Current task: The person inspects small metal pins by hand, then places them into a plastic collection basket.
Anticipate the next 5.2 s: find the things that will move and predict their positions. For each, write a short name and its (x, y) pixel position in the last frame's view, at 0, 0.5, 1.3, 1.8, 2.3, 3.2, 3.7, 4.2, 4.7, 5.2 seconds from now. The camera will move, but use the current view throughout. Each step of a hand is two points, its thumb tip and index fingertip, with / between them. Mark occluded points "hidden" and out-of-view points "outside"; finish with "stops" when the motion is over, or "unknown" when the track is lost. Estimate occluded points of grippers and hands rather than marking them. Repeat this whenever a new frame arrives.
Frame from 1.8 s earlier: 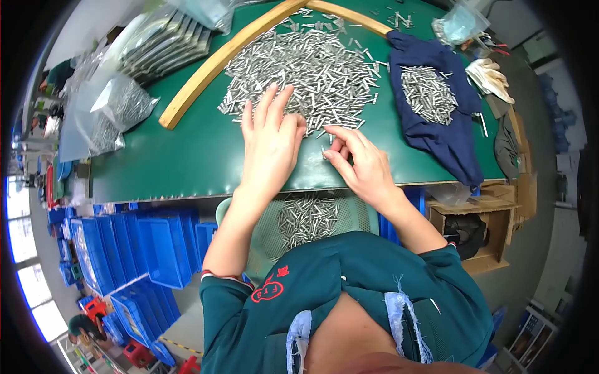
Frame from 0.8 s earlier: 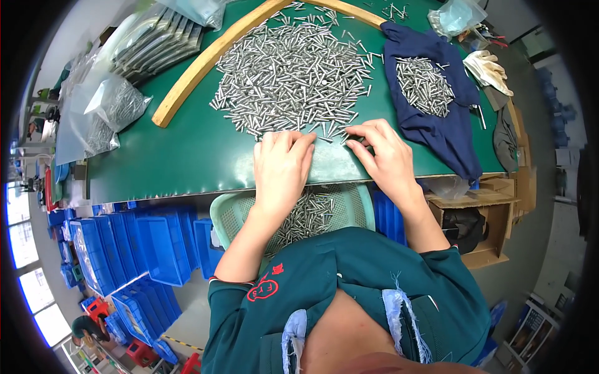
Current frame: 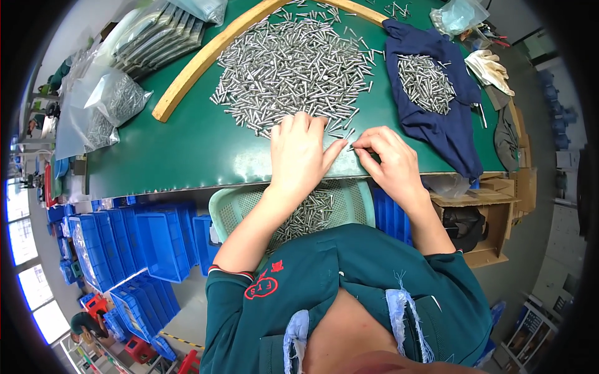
bunch of small metal pins: (343, 138) (336, 138) (338, 146) (321, 161) (320, 166) (325, 182) (321, 176) (322, 175) (327, 187) hidden
left hand: (337, 140)/(326, 125) (321, 145)/(323, 135) (304, 156)/(308, 149) (308, 173)/(312, 162) (319, 199)/(329, 197) (323, 189)/(331, 186) (322, 183)/(328, 179) (321, 181)/(331, 184) (317, 196)/(320, 192) (309, 139)/(307, 127)
right hand: (359, 151)/(362, 145) (352, 147)/(350, 137) (353, 156)/(357, 150) (330, 171)/(330, 156) (326, 166)/(326, 160) (338, 186)/(328, 175) (349, 163)/(347, 163) (357, 144)/(352, 140) (325, 172)/(320, 184) (329, 145)/(335, 136)

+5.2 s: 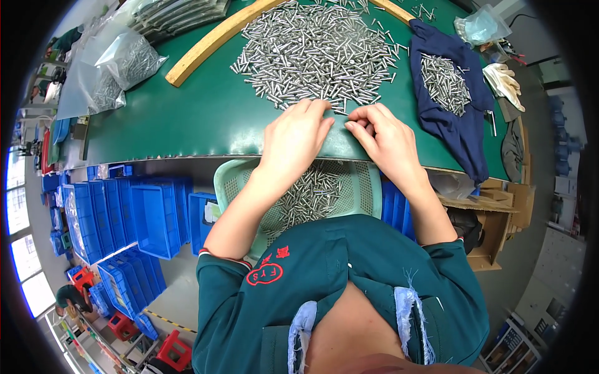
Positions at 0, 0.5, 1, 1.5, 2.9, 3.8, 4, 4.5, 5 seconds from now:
bunch of small metal pins: (338, 110) (337, 120) (341, 120) (327, 126) hidden (337, 161) (337, 163) (333, 158) (331, 160)
left hand: (328, 120)/(328, 107) (327, 126)/(329, 114) (331, 128)/(332, 119) (317, 131)/(315, 124) (331, 162)/(347, 167) (338, 167)/(346, 170) (338, 169)/(345, 172) (332, 163)/(342, 170) (334, 166)/(341, 168)
right hand: (348, 128)/(354, 121) (347, 127)/(351, 120) (362, 125)/(361, 117) (338, 138)/(342, 128) (343, 158)/(339, 148) (351, 164)/(340, 143) (349, 168)/(337, 139) (345, 165)/(333, 130) (338, 154)/(328, 129)

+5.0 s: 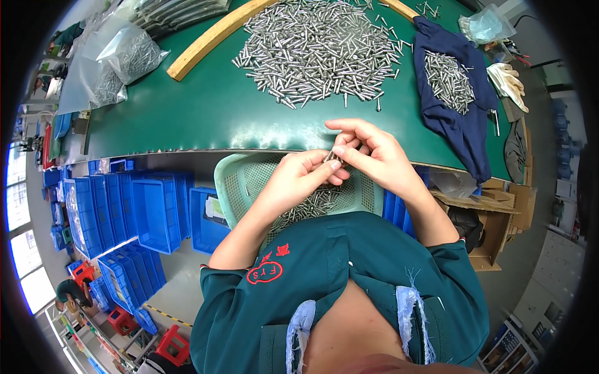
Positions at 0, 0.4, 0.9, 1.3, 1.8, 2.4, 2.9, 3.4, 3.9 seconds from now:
bunch of small metal pins: (332, 156) (346, 152) hidden hidden hidden hidden hidden hidden hidden
small metal pin: hidden (306, 142) (319, 145) (322, 146) (324, 147) (328, 141) (330, 140) hidden hidden
left hand: (335, 162)/(343, 164) (310, 148)/(327, 154) (321, 152)/(332, 161) unknown
right hand: (339, 150)/(329, 125) (347, 135)/(333, 128) (333, 143)/(323, 141) (332, 142)/(322, 143) (331, 142)/(324, 141) (336, 135)/(325, 142) (337, 134)/(328, 143) (469, 72)/(465, 63) (343, 123)/(343, 107)

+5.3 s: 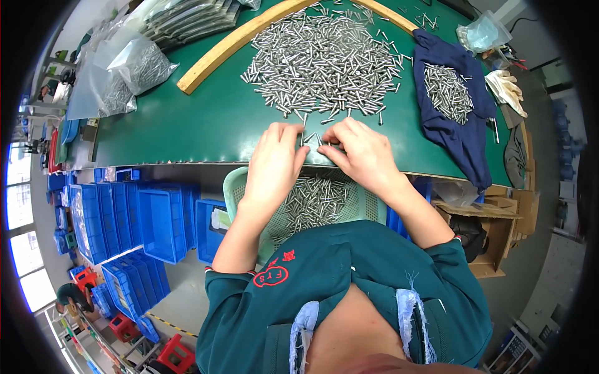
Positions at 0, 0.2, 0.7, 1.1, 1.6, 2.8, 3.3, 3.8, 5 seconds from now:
bunch of small metal pins: (313, 139) (307, 140) (323, 144) (339, 175) (330, 167) (310, 157) (322, 159) (324, 163) (336, 154)
left hand: (302, 145)/(298, 136) (300, 147)/(295, 138) (326, 175)/(337, 179) (331, 169)/(344, 176) (336, 171)/(339, 172) (317, 160)/(327, 157) (328, 162)/(337, 169) (333, 166)/(341, 175) (331, 173)/(329, 166)
right hand: (325, 148)/(328, 138) (316, 149)/(317, 134) (325, 151)/(323, 137) (336, 186)/(334, 167) (342, 173)/(333, 162) (350, 142)/(344, 155) (336, 154)/(330, 153) (331, 156)/(326, 159) (339, 141)/(338, 153)

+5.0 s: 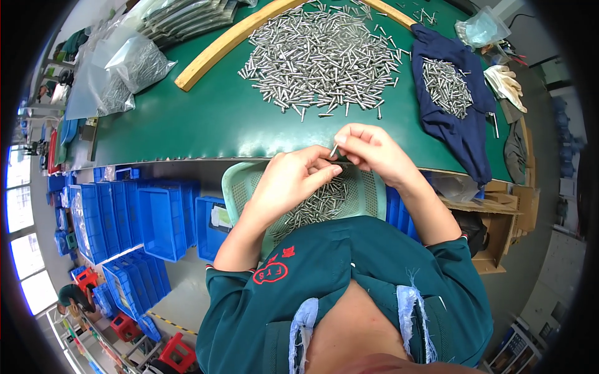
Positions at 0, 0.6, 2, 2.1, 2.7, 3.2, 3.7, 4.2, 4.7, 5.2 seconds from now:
bunch of small metal pins: hidden hidden (321, 136) (317, 134) (319, 138) (331, 142) (342, 171) (331, 161) (330, 157) (327, 163)
left hand: (329, 168)/(327, 161) (307, 132)/(304, 125) (313, 142)/(313, 132) (310, 142)/(307, 132) (308, 146)/(303, 140) (331, 174)/(343, 174) (334, 167)/(344, 174) (334, 166)/(340, 169) (334, 163)/(340, 168) (334, 166)/(335, 167)
right hand: (336, 137)/(336, 149) (441, 81)/(439, 75) (333, 140)/(333, 132) (335, 141)/(337, 134) (323, 149)/(322, 127) (332, 149)/(330, 138) (339, 185)/(334, 163) (338, 173)/(331, 157) (338, 167)/(328, 151) (335, 159)/(328, 151)

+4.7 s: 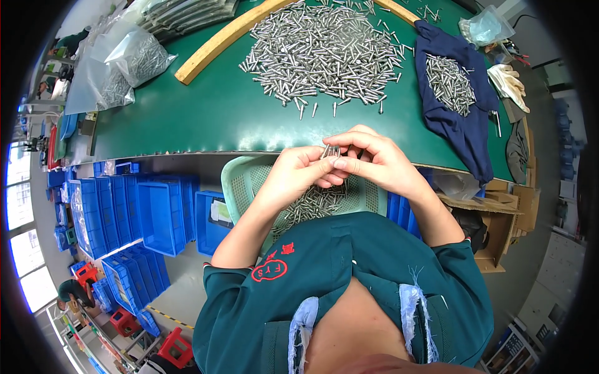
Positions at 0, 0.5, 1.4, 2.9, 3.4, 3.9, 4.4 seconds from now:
bunch of small metal pins: hidden hidden hidden (326, 117) (325, 130) (328, 132) (344, 164)
left hand: (335, 157)/(341, 162) (335, 160)/(337, 161) (332, 150)/(339, 159) (322, 122)/(317, 113) (320, 135)/(314, 127) (319, 155)/(328, 153) (335, 156)/(350, 166)
right hand: (340, 161)/(330, 145) (337, 153)/(330, 145) (345, 137)/(330, 142) (352, 121)/(349, 111) (335, 136)/(333, 125) (332, 138)/(330, 127) (343, 172)/(340, 156)

